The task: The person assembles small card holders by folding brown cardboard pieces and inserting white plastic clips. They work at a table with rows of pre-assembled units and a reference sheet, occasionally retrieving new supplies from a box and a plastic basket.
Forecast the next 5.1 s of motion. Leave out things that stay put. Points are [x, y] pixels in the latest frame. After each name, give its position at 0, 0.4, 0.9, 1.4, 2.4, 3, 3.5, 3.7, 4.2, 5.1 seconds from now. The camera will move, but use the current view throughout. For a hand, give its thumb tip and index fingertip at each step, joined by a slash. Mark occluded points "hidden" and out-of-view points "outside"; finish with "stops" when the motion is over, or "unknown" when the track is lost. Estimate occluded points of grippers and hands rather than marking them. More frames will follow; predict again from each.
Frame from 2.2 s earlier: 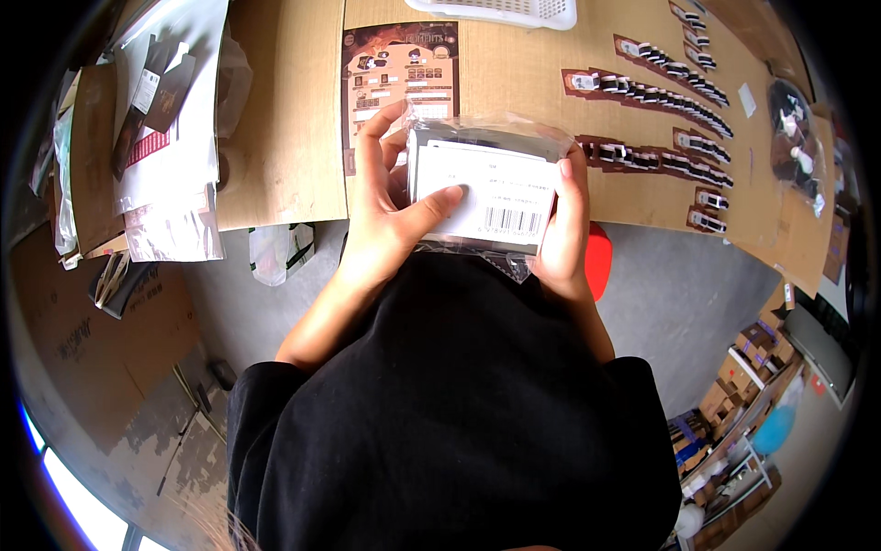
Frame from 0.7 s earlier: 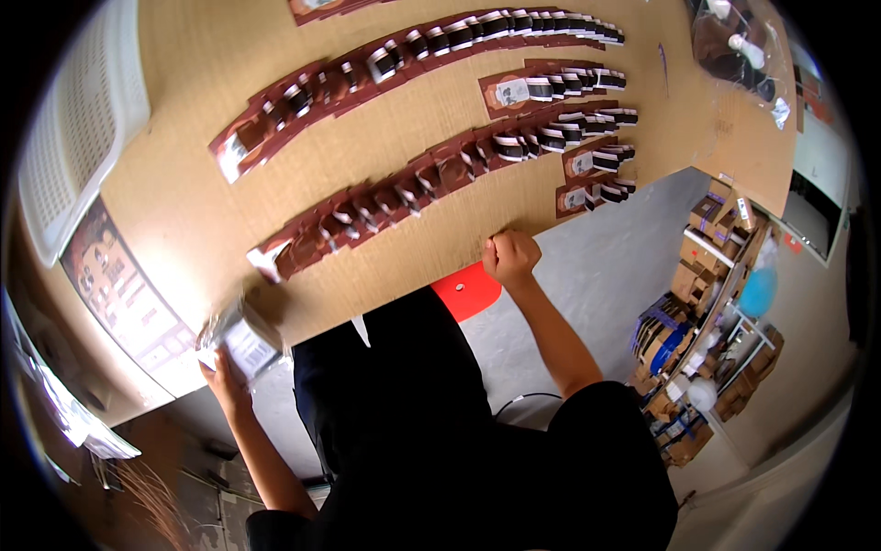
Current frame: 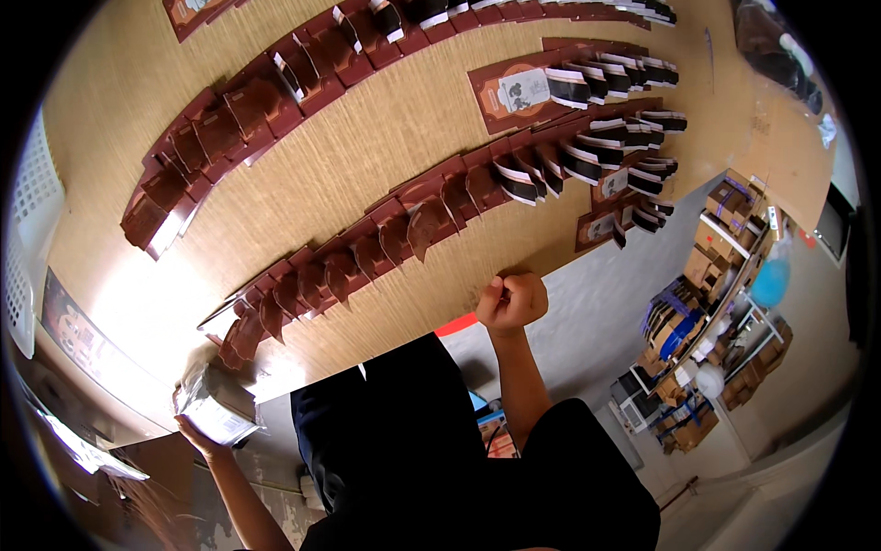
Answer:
plastic-wrapped card pack with barcode label: [218, 399] [217, 404] [217, 405] [219, 407] [221, 413] [223, 407] [226, 401] [226, 397] [232, 409] [236, 404]
left hand: [172, 415]/[179, 384] [170, 419]/[180, 391] [172, 419]/[180, 389] [171, 421]/[181, 393] [172, 424]/[182, 397] [174, 419]/[183, 388] [173, 409]/[189, 380] [176, 403]/[190, 379] [186, 400]/[203, 394] [189, 401]/[204, 387]
right hand: [498, 275]/[505, 284] [500, 277]/[507, 287] [501, 277]/[508, 287] [501, 279]/[509, 287] [501, 282]/[509, 287] [502, 278]/[509, 284] [498, 264]/[506, 278] [508, 250]/[508, 266] [509, 264]/[509, 270] [507, 268]/[509, 271]

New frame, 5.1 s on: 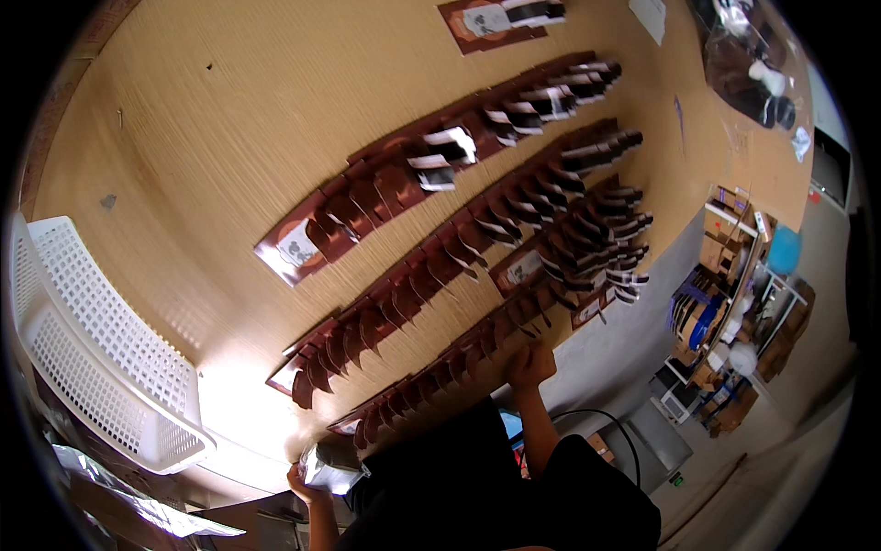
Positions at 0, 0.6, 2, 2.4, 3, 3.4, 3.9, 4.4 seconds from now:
plastic-wrapped card pack with barcode label: [332, 464] [303, 458] hidden hidden hidden hidden hidden [319, 461]
left hand: [292, 469]/[303, 456] [269, 464]/[279, 441] unknown
right hand: [526, 346]/[528, 345] [518, 340]/[523, 347] [522, 348]/[526, 357] [521, 351]/[527, 360] [526, 354]/[530, 358] [522, 354]/[528, 363] [527, 356]/[529, 360] [533, 345]/[532, 350]

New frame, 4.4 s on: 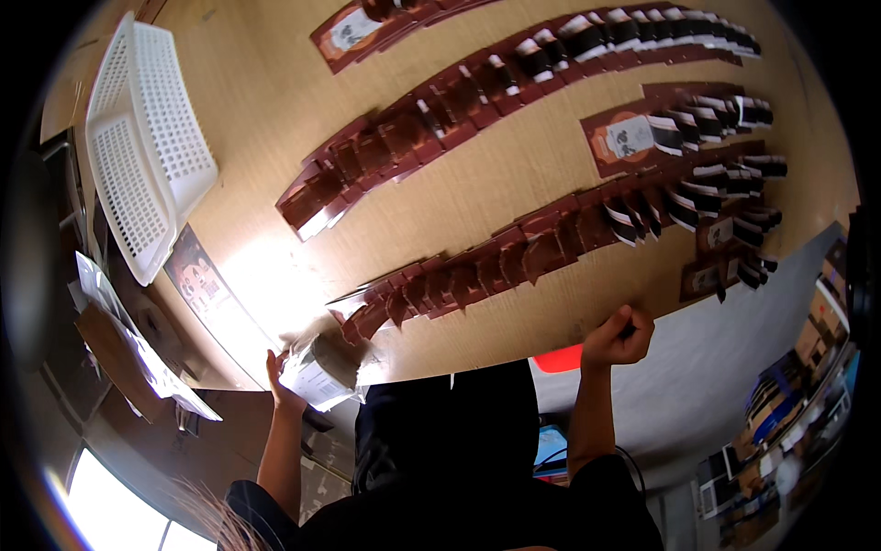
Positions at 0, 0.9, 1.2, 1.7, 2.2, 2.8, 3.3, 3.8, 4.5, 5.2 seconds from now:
plastic-wrapped card pack with barcode label: [322, 369] [309, 375] [299, 381] [302, 390] [299, 381] [299, 351] stops
left hand: [267, 350]/[301, 340] [312, 384]/[301, 344] [318, 402]/[298, 362] [318, 409]/[297, 378] [313, 402]/[294, 365] [286, 344]/[286, 339] [307, 359]/[299, 351] [319, 365]/[297, 352] [320, 369]/[307, 367] [319, 379]/[301, 368]
right hand: [629, 304]/[625, 315] [653, 276]/[658, 277] [655, 269]/[657, 270] [657, 267]/[660, 272] [665, 272]/[666, 272] [643, 278]/[644, 279] [637, 285]/[637, 288] [637, 293]/[636, 292] [649, 292]/[649, 295] [655, 301]/[653, 304]

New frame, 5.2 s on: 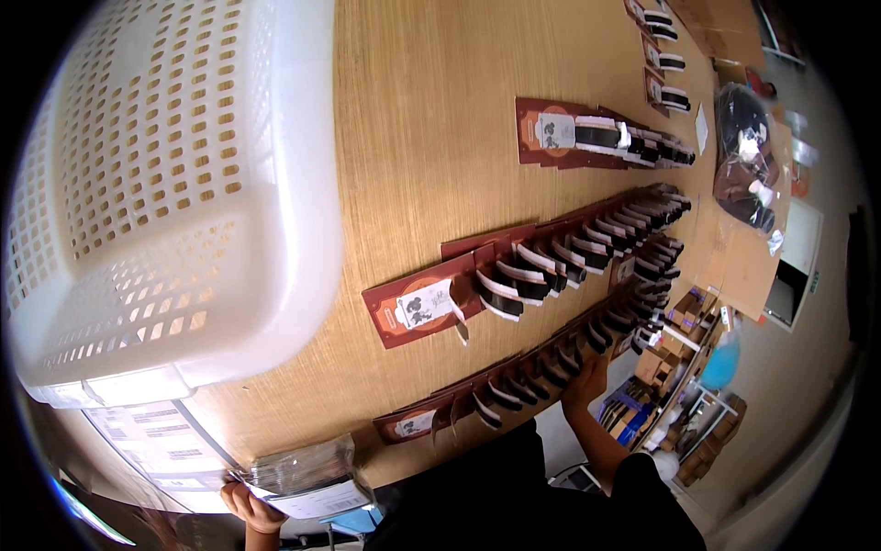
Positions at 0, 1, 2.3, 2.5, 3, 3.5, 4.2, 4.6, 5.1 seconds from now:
left hand: [283, 493]/[252, 483] [266, 484]/[238, 474] [270, 485]/[262, 487] stops
right hand: [591, 362]/[586, 364] [589, 363]/[587, 364] [604, 353]/[598, 359] [605, 353]/[599, 358] [604, 352]/[598, 357] [605, 354]/[598, 358] [604, 354]/[598, 359] [603, 353]/[598, 360] [655, 381]/[652, 387]

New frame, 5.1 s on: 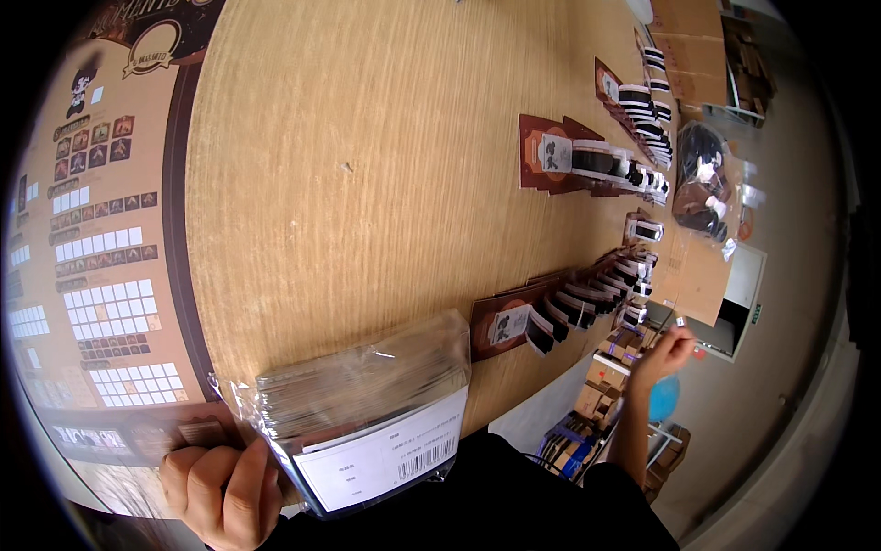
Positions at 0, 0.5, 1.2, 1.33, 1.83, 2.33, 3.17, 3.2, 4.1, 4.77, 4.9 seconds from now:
brown card holder with film strip: [553, 153] [558, 154] [556, 192] [554, 196] [528, 200] [526, 195] [523, 192] [524, 192] [531, 181] [550, 162] [550, 162]
left hand: [258, 470]/[246, 449] [261, 467]/[247, 448] [261, 464]/[245, 447] [261, 466]/[247, 446] [260, 470]/[246, 447] [259, 469]/[248, 448] [256, 469]/[245, 450] [256, 469]/[245, 450] [252, 469]/[246, 448] [264, 444]/[243, 422] [272, 454]/[245, 437]
right hand: [669, 324]/[668, 330] [596, 190]/[585, 144] [595, 219]/[632, 162] [592, 222]/[631, 165] [577, 227]/[608, 176] [576, 226]/[608, 177] [574, 225]/[603, 172] [574, 225]/[603, 171] [579, 206]/[596, 154] [628, 242]/[661, 206] [613, 359]/[660, 345]

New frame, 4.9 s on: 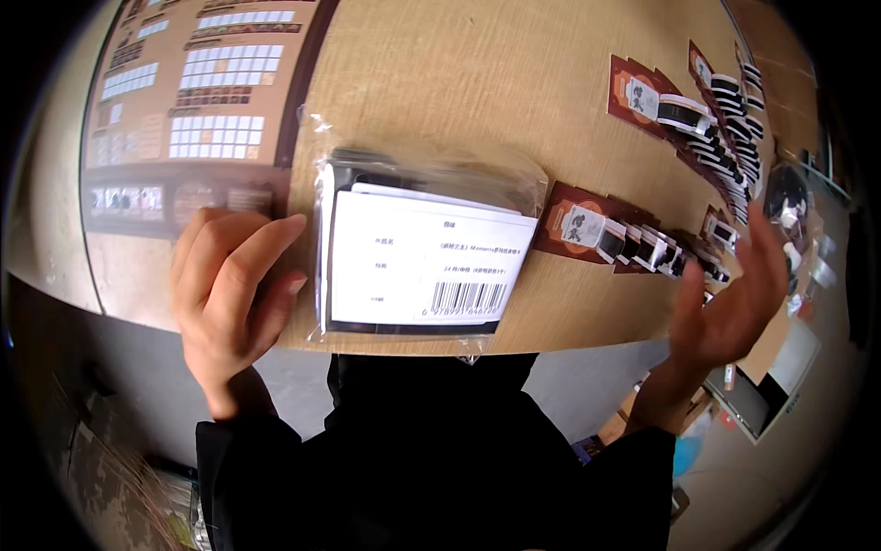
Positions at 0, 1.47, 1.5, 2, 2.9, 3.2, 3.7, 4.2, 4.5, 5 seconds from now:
plastic-wrapped card pack with barcode label: [427, 248] [430, 240] [429, 237] [427, 224] [418, 216] [416, 213] [421, 216] [454, 311] [453, 362] [441, 400]
left hand: [306, 271]/[292, 216] [383, 287]/[370, 144] [384, 287]/[370, 144] [391, 285]/[367, 146] [402, 287]/[350, 133] [393, 279]/[347, 130] [398, 312]/[359, 140] [426, 363]/[422, 272] [440, 421]/[424, 328] [436, 426]/[431, 368]
right hand: [682, 279]/[730, 261] [438, 301]/[508, 257] [439, 301]/[510, 258] [453, 300]/[479, 310] [445, 284]/[494, 281] [459, 272]/[490, 271] [477, 274]/[499, 273] [560, 305]/[569, 301] [539, 347]/[561, 347] [483, 388]/[493, 389]

